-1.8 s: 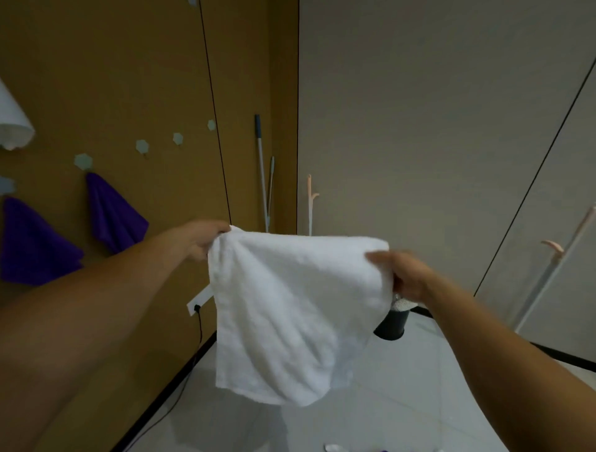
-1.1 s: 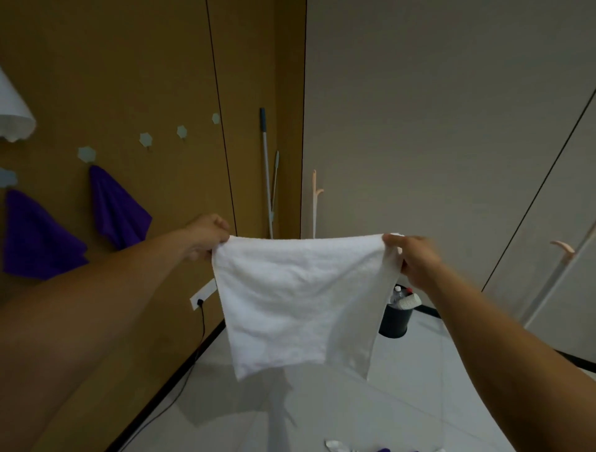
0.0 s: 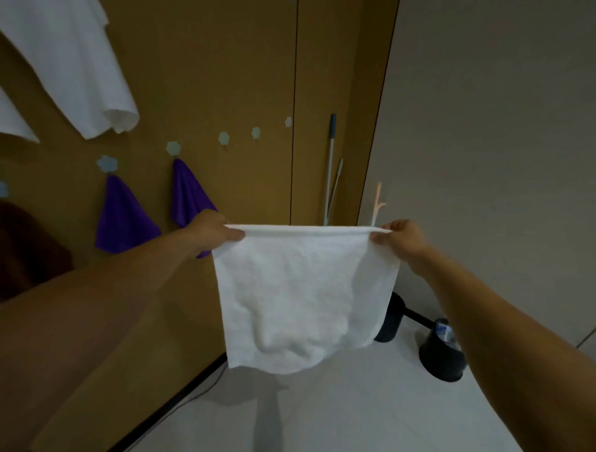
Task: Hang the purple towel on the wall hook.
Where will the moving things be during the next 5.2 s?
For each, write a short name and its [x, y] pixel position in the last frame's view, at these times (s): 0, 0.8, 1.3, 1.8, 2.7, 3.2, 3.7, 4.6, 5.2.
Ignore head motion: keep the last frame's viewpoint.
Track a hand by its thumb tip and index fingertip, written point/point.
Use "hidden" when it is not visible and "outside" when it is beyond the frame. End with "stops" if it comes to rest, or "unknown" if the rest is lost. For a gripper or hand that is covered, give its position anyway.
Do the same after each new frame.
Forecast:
white towel: [300, 294] [237, 213] [244, 183] [212, 130] [156, 50] [154, 49] [160, 55] [159, 44] [167, 43]
left hand: [245, 233]/[226, 230] [190, 132]/[185, 131] [224, 125]/[211, 125] [172, 39]/[161, 46] outside outside outside [137, 14]/[130, 12] [181, 147]/[186, 153]
right hand: [372, 234]/[377, 237] [264, 151]/[274, 150] [253, 116]/[259, 124] [212, 50]/[220, 62] outside outside outside [168, 40]/[177, 16] [211, 163]/[218, 160]

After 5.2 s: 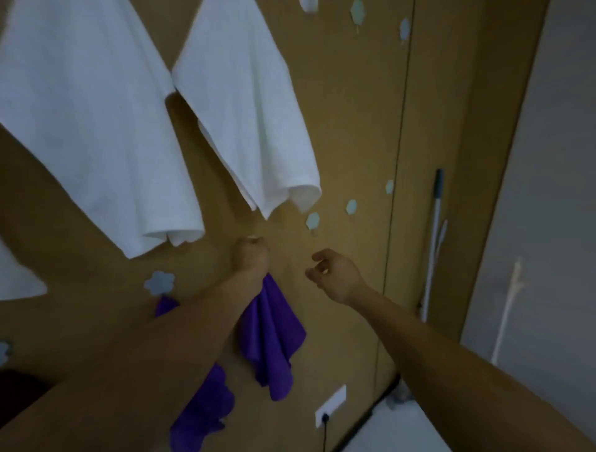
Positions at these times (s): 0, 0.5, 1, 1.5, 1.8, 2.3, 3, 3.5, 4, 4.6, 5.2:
left hand: [260, 245]/[266, 251] outside outside outside outside outside outside unknown
right hand: [305, 271]/[313, 261] outside unknown

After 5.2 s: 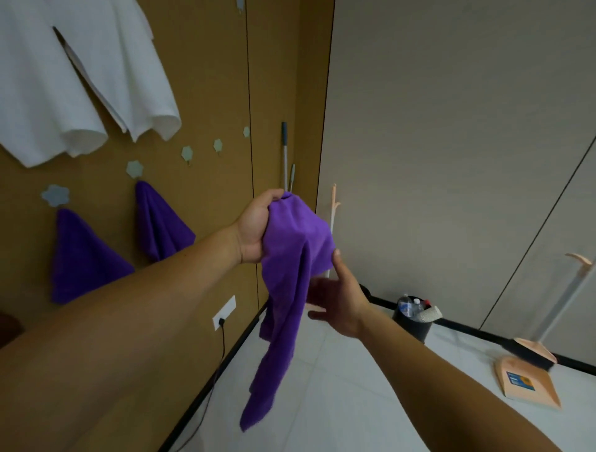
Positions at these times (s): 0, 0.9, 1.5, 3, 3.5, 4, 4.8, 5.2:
purple towel: [291, 280] [303, 303] [319, 313] [288, 277] [266, 259] [247, 220] [192, 215] [185, 228]
left hand: [292, 193]/[301, 210] [236, 266]/[238, 265] [254, 240]/[252, 239] [239, 239]/[237, 235] [235, 216]/[232, 222] [216, 177]/[217, 173] [184, 151]/[185, 164] [178, 169]/[172, 182]
right hand: [332, 250]/[300, 282] [369, 254]/[372, 256] [400, 242]/[400, 237] [315, 223]/[313, 223] [292, 201]/[297, 208] [270, 168]/[265, 163] [204, 152]/[209, 156] [194, 163]/[198, 168]

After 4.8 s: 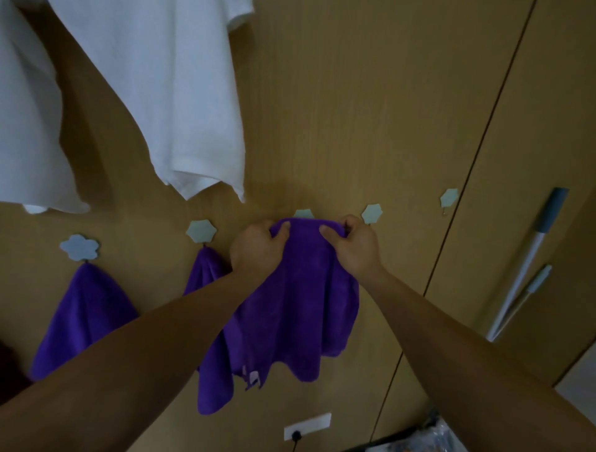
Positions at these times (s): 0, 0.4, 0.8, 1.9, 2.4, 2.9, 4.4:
purple towel: [303, 294] [304, 294] [306, 302] [305, 313] stops
left hand: [286, 219]/[278, 240] [281, 238]/[269, 252] [301, 257]/[276, 266] [288, 302]/[291, 294] [299, 399]/[287, 393] outside outside
right hand: [323, 226]/[332, 234] [313, 233]/[320, 241] [308, 241]/[329, 235] [323, 315]/[315, 300] [330, 396]/[342, 383] outside outside

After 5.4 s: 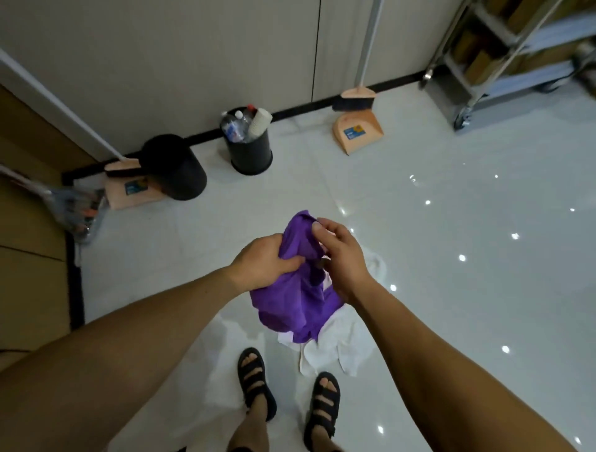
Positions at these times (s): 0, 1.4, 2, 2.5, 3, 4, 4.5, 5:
purple towel: [296, 284] hidden hidden hidden hidden outside outside outside
right hand: [311, 229]/[312, 228] outside unknown

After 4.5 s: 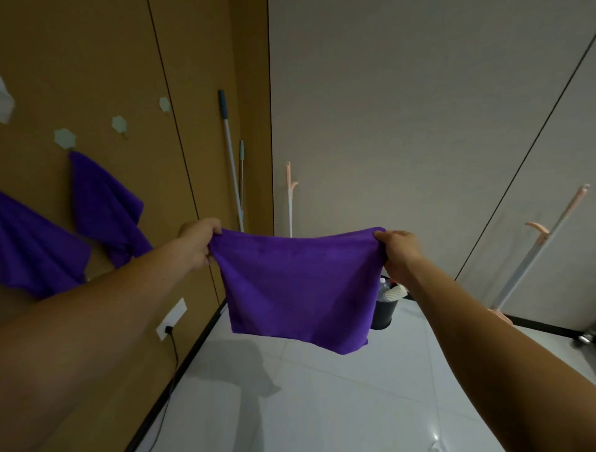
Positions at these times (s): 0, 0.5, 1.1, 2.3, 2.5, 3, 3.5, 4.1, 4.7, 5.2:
purple towel: [300, 287] [257, 256] [222, 235] [172, 191] [171, 185] [147, 163] [152, 176] [156, 178] [155, 178] [153, 187]
left hand: [221, 237]/[221, 233] [194, 212]/[192, 213] [160, 199]/[160, 196] [114, 147]/[126, 140] [155, 145]/[145, 149] [104, 123]/[94, 129] [117, 150]/[114, 155] [128, 151]/[120, 142] [134, 164]/[134, 155] [136, 177]/[133, 177]
right hand: [373, 237]/[370, 238] [323, 203]/[325, 207] [279, 187]/[279, 190] [179, 146]/[181, 144] [164, 140]/[170, 139] [131, 120]/[135, 123] [132, 143]/[138, 147] [141, 148]/[130, 144] [157, 168]/[147, 163] [158, 176]/[152, 175]

